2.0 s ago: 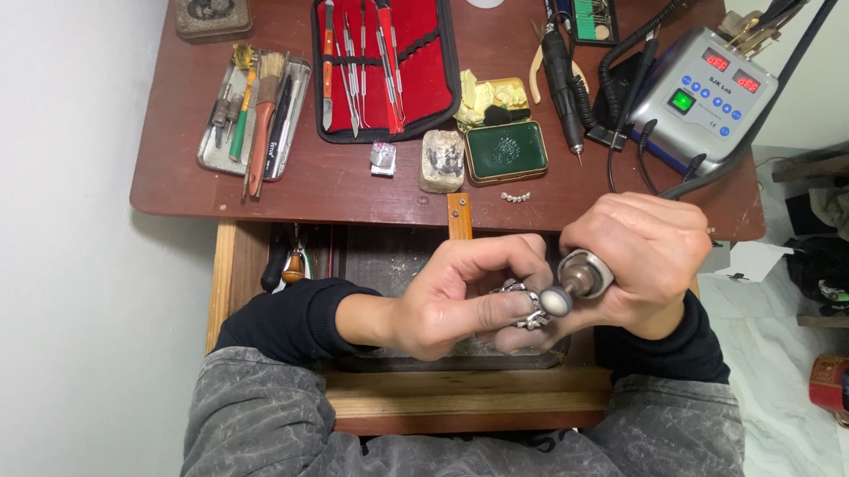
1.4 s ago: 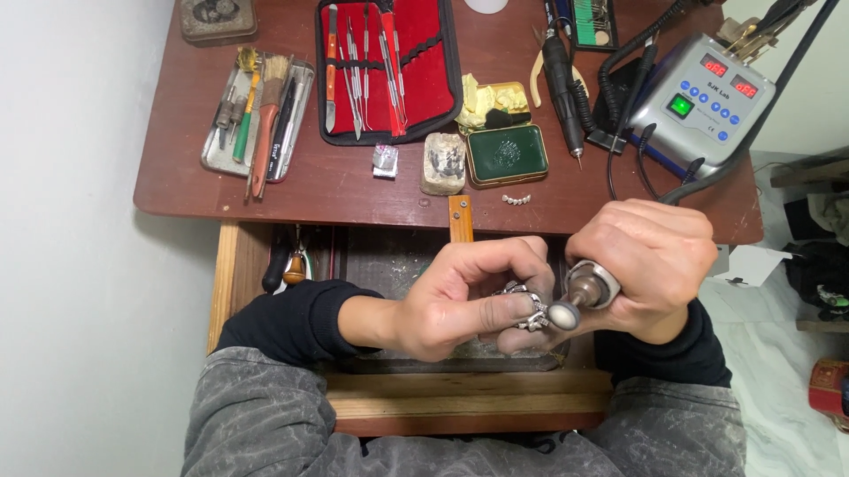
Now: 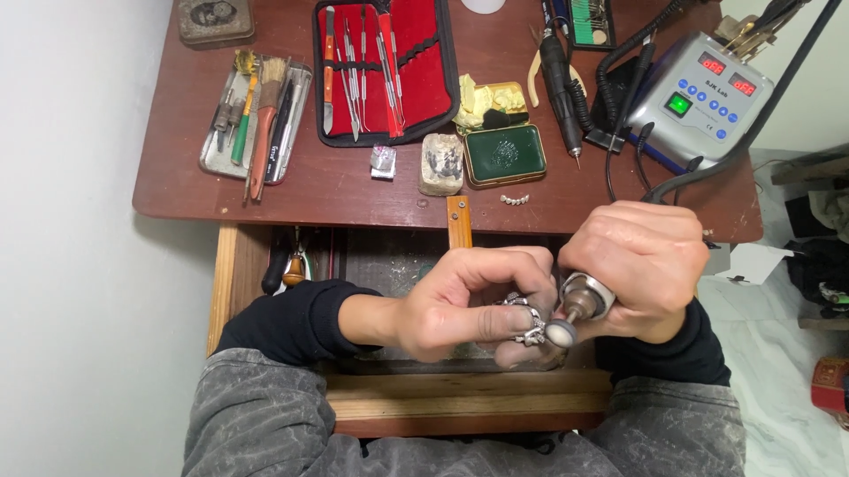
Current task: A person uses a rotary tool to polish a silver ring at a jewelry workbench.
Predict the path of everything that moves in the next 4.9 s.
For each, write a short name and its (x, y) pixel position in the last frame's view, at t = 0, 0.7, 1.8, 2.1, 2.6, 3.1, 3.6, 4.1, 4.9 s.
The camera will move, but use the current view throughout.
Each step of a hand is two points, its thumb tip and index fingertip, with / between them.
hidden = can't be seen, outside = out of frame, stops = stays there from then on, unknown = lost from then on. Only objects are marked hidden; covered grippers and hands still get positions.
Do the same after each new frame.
right hand: (546, 332)/(572, 272) (544, 339)/(572, 270) (549, 334)/(571, 273) (553, 341)/(575, 271) (549, 336)/(577, 272) (559, 340)/(581, 272) (541, 348)/(577, 276) (554, 342)/(576, 273) (541, 355)/(577, 270)

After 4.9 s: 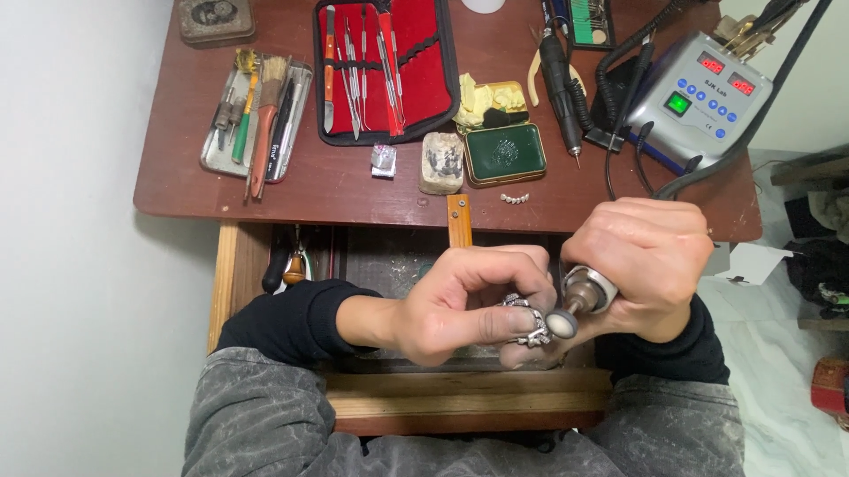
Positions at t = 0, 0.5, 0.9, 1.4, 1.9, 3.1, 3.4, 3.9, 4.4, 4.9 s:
silver ornate ring with segmented tail: (532, 322) (530, 327) (531, 326) (527, 319) (531, 310) (531, 320) (531, 313) (532, 310) (553, 267) (549, 260)
metal rotary handpiece with polishing wheel: (586, 290) (595, 294) (586, 297) (584, 292) (589, 292) (608, 305) (615, 307) (612, 307) (626, 332) (617, 331)
left hand: (531, 316)/(540, 319) (525, 322)/(545, 322) (530, 322)/(548, 325) (528, 313)/(539, 316) (527, 304)/(541, 301) (527, 321)/(543, 313) (527, 315)/(538, 308) (526, 309)/(543, 309) (537, 266)/(545, 248) (531, 258)/(535, 242)
right hand: (541, 351)/(577, 268) (554, 342)/(576, 266) (540, 347)/(578, 271) (544, 340)/(577, 271) (550, 328)/(583, 266) (561, 339)/(594, 275) (557, 340)/(604, 273) (555, 338)/(597, 279) (550, 308)/(575, 253) (546, 286)/(571, 252)

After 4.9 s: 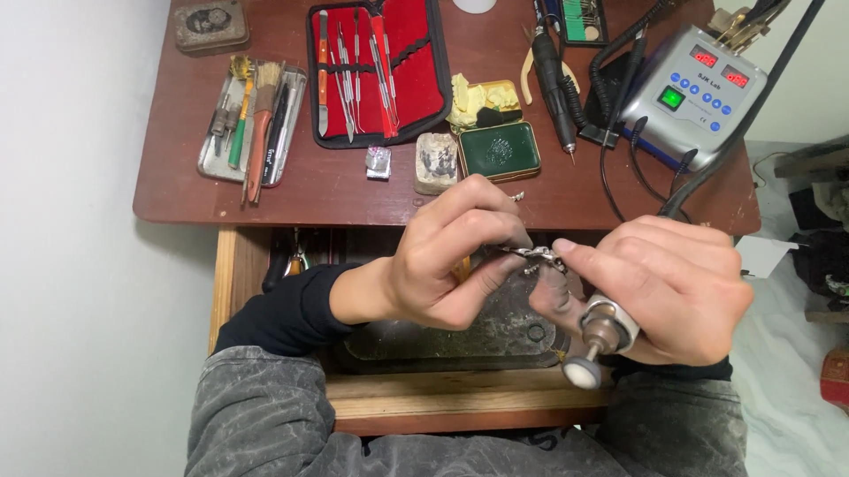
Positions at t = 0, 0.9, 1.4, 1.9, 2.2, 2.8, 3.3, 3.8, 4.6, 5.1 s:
silver ornate ring with segmented tail: (536, 257) (379, 130) (365, 131) (375, 139) (374, 149) (450, 194) (518, 270) (509, 279) (500, 271) (500, 272)
metal rotary handpiece with polishing wheel: (605, 326) (504, 154) (493, 166) (491, 173) (493, 175) (548, 142) (611, 287) (597, 267) (565, 260) (562, 260)
left hand: (518, 255)/(522, 239) (355, 114)/(374, 93) (345, 113)/(353, 89) (354, 117)/(372, 102) (353, 132)/(382, 117) (445, 181)/(465, 174) (514, 262)/(528, 254) (500, 270)/(516, 268) (495, 262)/(508, 265) (495, 262)/(508, 265)
right hand: (533, 282)/(559, 249) (491, 176)/(501, 135) (490, 181)/(503, 169) (489, 193)/(493, 168) (495, 193)/(504, 174) (531, 164)/(533, 125) (540, 298)/(583, 254) (495, 320)/(587, 241) (506, 306)/(562, 237) (497, 305)/(559, 238)

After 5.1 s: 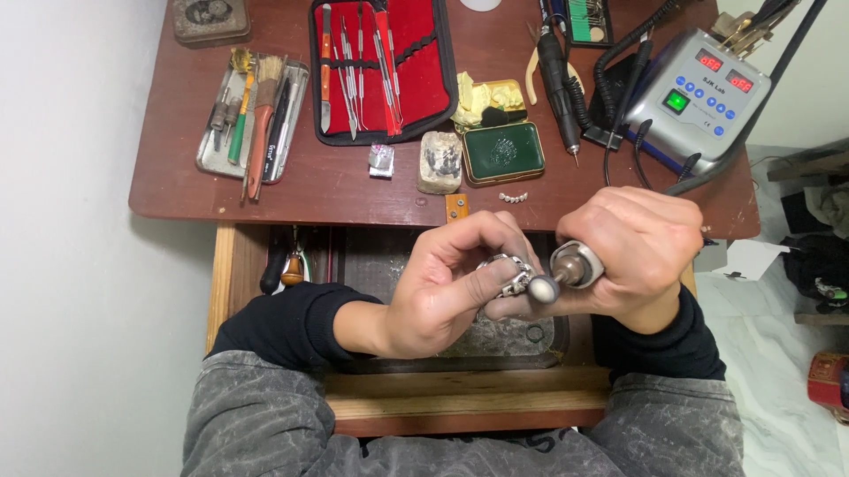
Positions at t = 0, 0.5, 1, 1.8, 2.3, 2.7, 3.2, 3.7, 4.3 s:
silver ornate ring with segmented tail: (515, 277) (518, 275) (518, 274) (513, 267) (518, 275) (516, 275) (516, 279) (516, 277) (529, 304)
metal rotary handpiece with polishing wheel: (574, 265) (578, 259) (578, 256) (569, 255) (583, 250) (582, 253) (570, 254) (575, 259) (582, 273)
left hand: (510, 267)/(523, 270) (512, 266)/(523, 269) (512, 259)/(522, 267) (509, 253)/(519, 261) (513, 262)/(524, 271) (511, 258)/(522, 273) (515, 264)/(525, 272) (512, 262)/(522, 270) (526, 295)/(534, 296)
right hand: (508, 309)/(571, 242) (498, 307)/(573, 237) (509, 303)/(576, 234) (510, 298)/(565, 231) (500, 304)/(579, 231) (497, 310)/(579, 240) (504, 320)/(567, 237) (507, 304)/(569, 237) (511, 331)/(576, 249)

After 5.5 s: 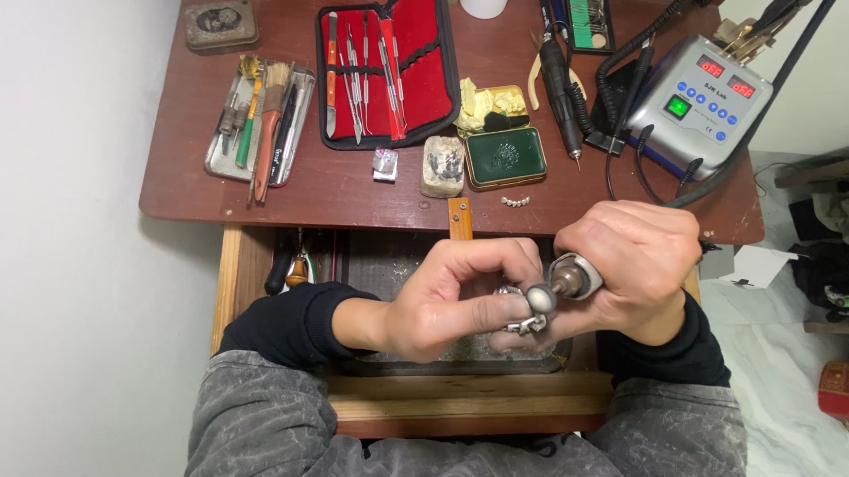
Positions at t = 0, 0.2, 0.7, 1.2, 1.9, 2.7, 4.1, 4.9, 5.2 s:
metal rotary handpiece with polishing wheel: (573, 278) (580, 282) (581, 286) (587, 292) (579, 286) (581, 294) (584, 296) (590, 297) (584, 302)
right hand: (521, 342)/(568, 254) (519, 336)/(574, 255) (524, 339)/(575, 259) (521, 339)/(577, 266) (523, 346)/(574, 258) (531, 333)/(575, 270) (544, 341)/(576, 267) (546, 332)/(577, 270) (537, 337)/(575, 270)

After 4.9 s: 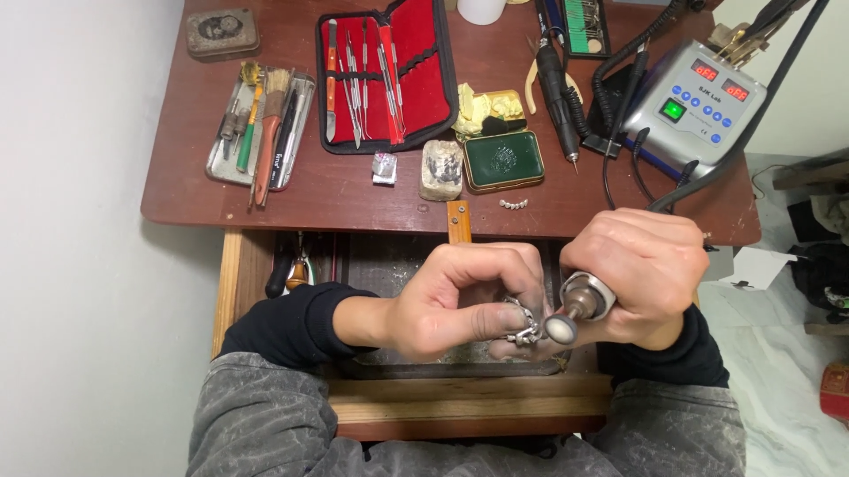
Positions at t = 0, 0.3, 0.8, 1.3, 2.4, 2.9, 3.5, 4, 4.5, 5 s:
silver ornate ring with segmented tail: (525, 325) (524, 324) (523, 321) (525, 322) (523, 319) (525, 318) (522, 316) (524, 298) (516, 294) (521, 304)
metal rotary handpiece with polishing wheel: (585, 298) (579, 303) (577, 297) (588, 300) (577, 294) (585, 296) (578, 294) (589, 288) (573, 278) (578, 276)
left hand: (520, 315)/(537, 316) (523, 315)/(537, 315) (524, 313)/(535, 313) (521, 315)/(532, 315) (524, 311)/(531, 312) (517, 309)/(533, 310) (523, 309)/(537, 310) (518, 293)/(527, 292) (511, 286)/(522, 287) (516, 296)/(529, 293)
right hand: (542, 332)/(573, 271) (534, 337)/(570, 272) (523, 344)/(570, 274) (548, 335)/(575, 277) (516, 349)/(568, 269) (523, 343)/(574, 271) (510, 342)/(568, 272) (518, 328)/(577, 264) (502, 327)/(565, 257) (514, 326)/(571, 258)

